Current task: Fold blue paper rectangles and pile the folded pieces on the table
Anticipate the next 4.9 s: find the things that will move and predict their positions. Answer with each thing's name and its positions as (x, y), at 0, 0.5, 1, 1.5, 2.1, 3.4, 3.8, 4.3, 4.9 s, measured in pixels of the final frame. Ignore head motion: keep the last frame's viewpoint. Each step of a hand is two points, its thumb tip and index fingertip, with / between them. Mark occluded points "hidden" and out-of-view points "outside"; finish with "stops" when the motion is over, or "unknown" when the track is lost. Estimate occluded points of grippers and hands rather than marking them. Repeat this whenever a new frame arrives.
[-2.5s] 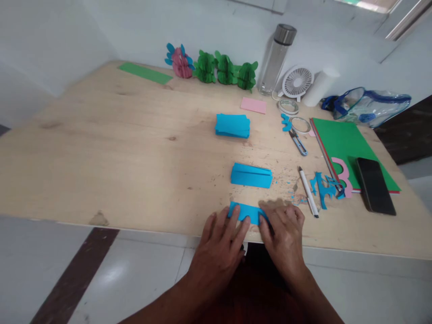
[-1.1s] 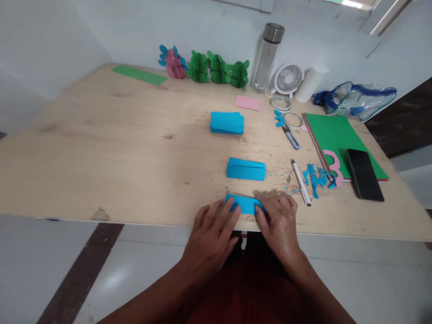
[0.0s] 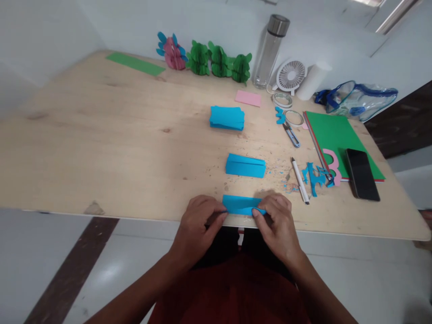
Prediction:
left hand: (223, 212)/(226, 213) (222, 215)/(230, 203) (237, 231)/(241, 211) (239, 230)/(240, 208) (238, 230)/(239, 207) (236, 228)/(237, 205) stops
right hand: (257, 211)/(257, 217) (255, 204)/(256, 209) (253, 201)/(255, 205) (253, 200)/(255, 204) (251, 197)/(254, 202) stops

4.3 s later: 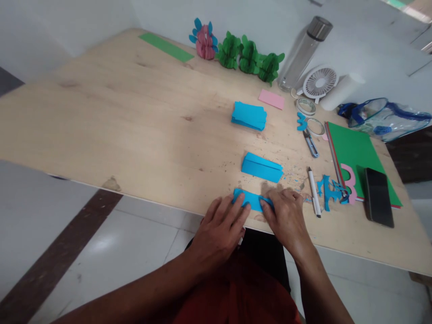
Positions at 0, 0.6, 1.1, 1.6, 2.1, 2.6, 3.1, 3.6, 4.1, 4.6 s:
left hand: (244, 230)/(250, 208) (243, 229)/(248, 207) (237, 228)/(244, 210) (233, 226)/(244, 213) (234, 227)/(246, 212) (227, 227)/(238, 209) (252, 237)/(255, 213) (249, 234)/(254, 212) stops
right hand: (263, 200)/(266, 205) (263, 200)/(266, 205) (263, 199)/(265, 204) (263, 199)/(266, 204) (263, 200)/(265, 204) (262, 199)/(265, 203) (262, 200)/(264, 203) (263, 199)/(269, 201) (259, 228)/(253, 214) (273, 234)/(272, 219)

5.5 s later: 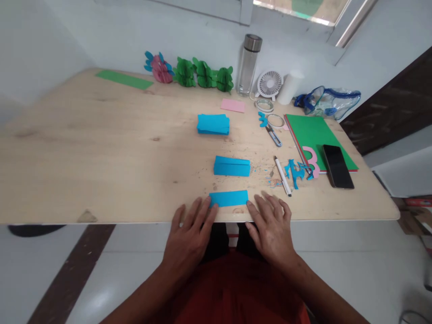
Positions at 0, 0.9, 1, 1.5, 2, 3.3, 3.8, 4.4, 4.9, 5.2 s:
blue paper rectangle: (229, 198) (228, 200) (228, 200) (233, 180) (230, 169) (229, 170) (233, 172) stops
blue paper rectangle: (213, 122) (213, 122) (213, 122) (213, 122) (213, 122) (213, 119) (239, 199) (237, 203) stops
left hand: (211, 226)/(219, 206) (214, 207)/(216, 197) (213, 208)/(216, 200) (215, 181)/(223, 174) (218, 165)/(222, 166) (204, 126)/(204, 123) (217, 208)/(224, 211) (220, 208)/(224, 207) (233, 233)/(238, 218) (235, 235)/(238, 213)
right hand: (248, 223)/(248, 205) (242, 203)/(239, 192) (242, 203)/(241, 195) (246, 184)/(243, 176) (239, 173)/(235, 169) (238, 175)/(235, 168) (257, 198)/(254, 177) (251, 208)/(250, 208) (249, 204)/(252, 209) (249, 201)/(253, 209)

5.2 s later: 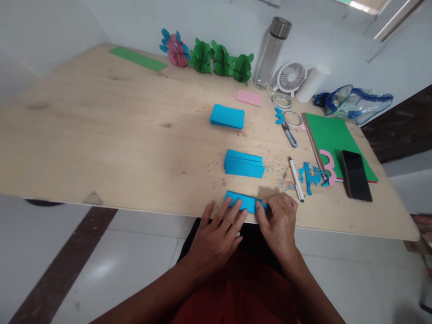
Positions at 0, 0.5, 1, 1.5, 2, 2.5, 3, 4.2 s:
left hand: (241, 236)/(247, 214) (242, 234)/(247, 211) (241, 231)/(246, 208) (240, 229)/(245, 207) (237, 228)/(244, 208) (236, 226)/(244, 208) (235, 226)/(243, 210) (215, 221)/(228, 204)
right hand: (260, 203)/(263, 212) (259, 201)/(262, 211) (259, 200)/(262, 210) (259, 200)/(262, 209) (259, 199)/(261, 209) (262, 199)/(267, 206) (244, 226)/(241, 207) (251, 229)/(248, 212)

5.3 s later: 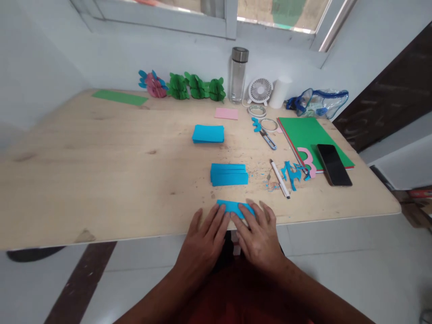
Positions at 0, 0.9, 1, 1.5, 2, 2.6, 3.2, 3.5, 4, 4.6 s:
blue paper rectangle: (236, 209) (235, 209) (235, 211) (233, 208) (234, 199) (229, 176) (229, 176) (227, 173) (226, 174) (217, 175)
left hand: (225, 237)/(231, 217) (213, 237)/(222, 220) (212, 237)/(221, 219) (217, 228)/(225, 209) (215, 208)/(225, 195) (218, 182)/(227, 172) (222, 185)/(227, 174) (222, 180)/(228, 173) (217, 182)/(227, 179) (213, 144)/(213, 135)
right hand: (236, 233)/(230, 216) (247, 233)/(240, 219) (260, 233)/(251, 220) (245, 212)/(243, 199) (247, 203)/(245, 204) (238, 178)/(238, 174) (231, 184)/(229, 172) (233, 175)/(230, 169) (236, 182)/(233, 175) (239, 181)/(234, 174)

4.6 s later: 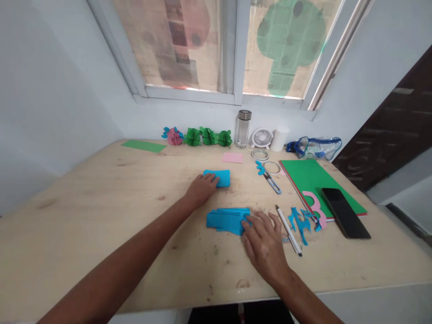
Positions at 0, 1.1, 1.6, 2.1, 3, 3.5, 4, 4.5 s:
blue paper rectangle: (217, 177) (229, 253) (236, 266) (237, 270) (234, 267) stops
left hand: (221, 188)/(221, 180) (220, 263)/(225, 261) (221, 279)/(228, 275) (221, 270)/(226, 260) (242, 317)/(244, 283) (241, 316)/(243, 281) (241, 314)/(242, 281) (239, 311)/(241, 279)
right hand: (246, 233)/(241, 225) (249, 268)/(243, 245) (252, 282)/(249, 283) (253, 272)/(255, 276) (250, 258)/(252, 260) (249, 258)/(250, 257) stops

